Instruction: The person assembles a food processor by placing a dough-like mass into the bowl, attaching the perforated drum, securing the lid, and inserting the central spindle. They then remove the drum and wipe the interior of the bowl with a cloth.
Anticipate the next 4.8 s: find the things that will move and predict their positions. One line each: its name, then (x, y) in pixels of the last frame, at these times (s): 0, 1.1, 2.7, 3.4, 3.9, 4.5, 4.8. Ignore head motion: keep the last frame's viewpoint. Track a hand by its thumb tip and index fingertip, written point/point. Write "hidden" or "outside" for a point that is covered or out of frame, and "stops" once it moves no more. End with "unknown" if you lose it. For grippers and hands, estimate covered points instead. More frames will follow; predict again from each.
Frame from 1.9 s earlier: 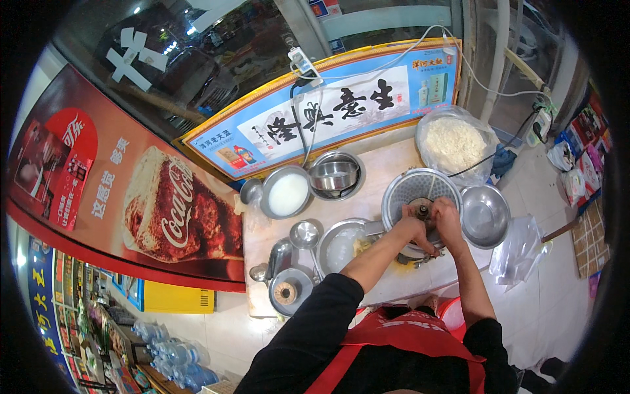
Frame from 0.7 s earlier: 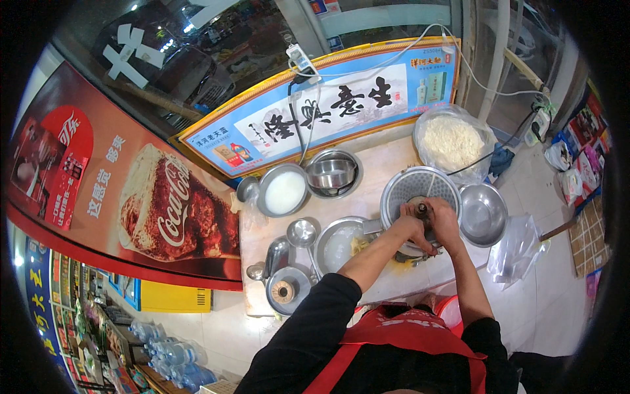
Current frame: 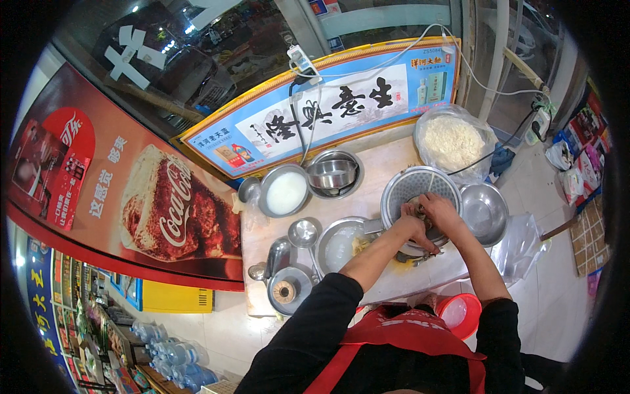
small metal wrench: (429, 256) (429, 256) hidden hidden (342, 256) (354, 257) (431, 265)
left hand: (432, 257)/(417, 231) (425, 258)/(423, 224) (451, 230)/(446, 206) (434, 259)/(437, 222) (430, 264)/(435, 224) (422, 264)/(433, 222) (423, 261)/(429, 226)
right hand: (426, 210)/(424, 203) (423, 207)/(423, 199) (433, 259)/(433, 259) (435, 280)/(437, 280) (348, 268)/(352, 264) (361, 261)/(363, 256) (416, 268)/(418, 267)

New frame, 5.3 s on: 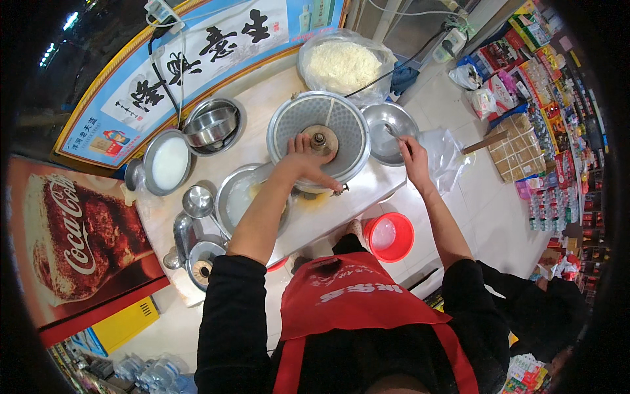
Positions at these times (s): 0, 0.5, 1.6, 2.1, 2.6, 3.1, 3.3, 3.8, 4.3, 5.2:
small metal wrench: (393, 133) (328, 128) (332, 136) (332, 132) (333, 135) (382, 128) (400, 126) (376, 217) (382, 185) (376, 183)
left hand: (338, 194)/(330, 153) (334, 196)/(329, 155) (340, 194)/(328, 155) (332, 191)/(320, 168) (334, 184)/(328, 169) (323, 178)/(319, 153) (283, 165)/(260, 143) (277, 130)/(254, 121) (277, 129)/(252, 119) (283, 117)/(266, 109)
right hand: (400, 144)/(400, 142) (342, 129)/(340, 122) (346, 140)/(344, 136) (341, 130)/(337, 125) (338, 132)/(336, 126) (349, 125)/(353, 121) (392, 136)/(390, 135) (370, 222)/(368, 225) (376, 190)/(375, 188) (393, 166)/(390, 164)

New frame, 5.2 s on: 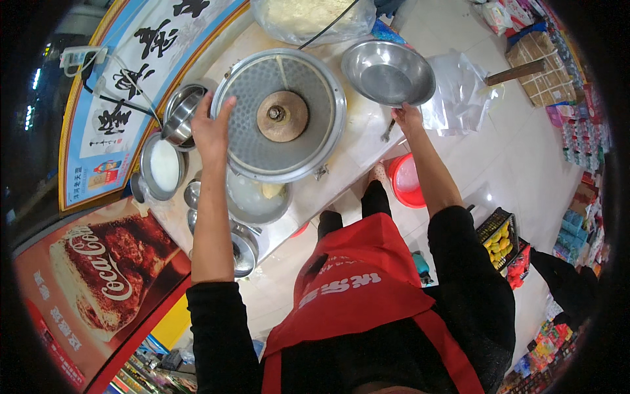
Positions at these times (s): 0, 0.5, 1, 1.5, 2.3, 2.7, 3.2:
empty stainless steel basin: (388, 73) (372, 180) (233, 229) (217, 217) (222, 200) (219, 196) (204, 205)
yellow cloth: (272, 189) (272, 189) (272, 189) (253, 175) (229, 214) (251, 174) (260, 182)
left hand: (232, 98)/(214, 93) (263, 211)/(258, 206) (252, 260)/(240, 253) (231, 241)/(207, 234) (232, 229)/(206, 213) (232, 231)/(206, 206) (209, 249)/(184, 235)
right hand: (403, 103)/(400, 101) (424, 199)/(422, 201) (297, 203)/(300, 198) (261, 178)/(258, 166) (249, 227)/(242, 222) (256, 185)/(255, 176) (278, 194)/(267, 183)

